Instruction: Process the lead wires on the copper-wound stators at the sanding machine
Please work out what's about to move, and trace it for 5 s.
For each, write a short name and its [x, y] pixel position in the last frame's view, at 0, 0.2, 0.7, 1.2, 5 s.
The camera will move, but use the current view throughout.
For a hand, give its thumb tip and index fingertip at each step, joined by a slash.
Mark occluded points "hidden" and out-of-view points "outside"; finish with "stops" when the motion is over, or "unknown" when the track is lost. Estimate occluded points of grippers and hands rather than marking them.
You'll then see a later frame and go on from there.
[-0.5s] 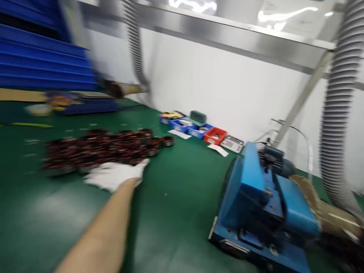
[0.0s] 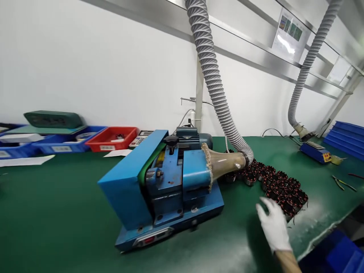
copper-wound stator: [279, 205] [279, 199] outside [199, 272] [220, 252]
right hand: [257, 204]/[258, 201] [264, 199]/[267, 200] outside/[203, 266] [226, 212]/[224, 214] [219, 229]/[224, 238]

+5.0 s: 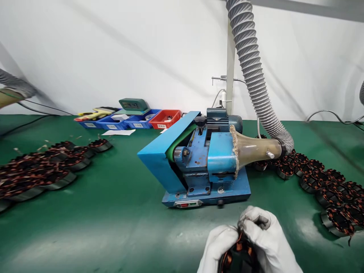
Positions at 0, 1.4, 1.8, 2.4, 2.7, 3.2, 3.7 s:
copper-wound stator: [239, 258] hidden hidden [228, 225] [221, 199] [222, 208] [221, 194]

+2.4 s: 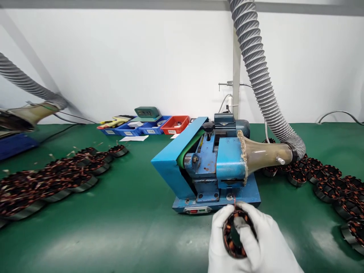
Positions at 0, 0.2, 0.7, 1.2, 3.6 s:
copper-wound stator: [239, 234] [231, 206] [232, 216] [231, 200] hidden
left hand: [239, 225]/[225, 208] [243, 206]/[226, 191] [244, 216]/[226, 198] [245, 203]/[228, 187] unknown
right hand: [243, 224]/[234, 206] [237, 193]/[228, 193] [237, 201]/[228, 200] [234, 186]/[226, 191] [267, 209]/[259, 206]

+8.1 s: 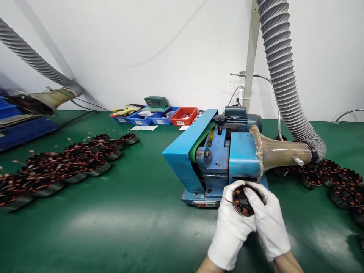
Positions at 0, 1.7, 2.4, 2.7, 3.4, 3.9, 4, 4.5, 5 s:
copper-wound stator: [246, 200] [256, 251] [242, 201] [245, 200] [247, 199] [247, 250] [247, 255] [241, 252] [245, 251]
left hand: [259, 208]/[243, 183] [269, 272]/[248, 212] [258, 207]/[240, 186] [260, 209]/[243, 185] [260, 207]/[248, 187] unknown
right hand: [245, 188]/[241, 184] [261, 234]/[261, 222] [242, 192]/[237, 187] [245, 188]/[240, 185] [246, 189]/[241, 186] unknown

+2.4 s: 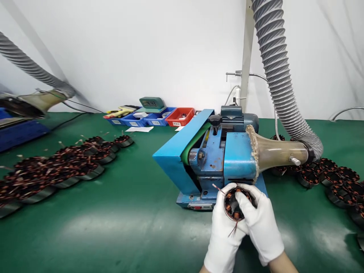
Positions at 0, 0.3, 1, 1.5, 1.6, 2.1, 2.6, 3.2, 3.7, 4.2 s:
copper-wound stator: [238, 204] [241, 203] [243, 202] [243, 257] [243, 262] [236, 258] [241, 258] [240, 214] [241, 202] [239, 208]
left hand: [254, 211]/[235, 189] [256, 212]/[239, 187] [257, 211]/[244, 190] unknown

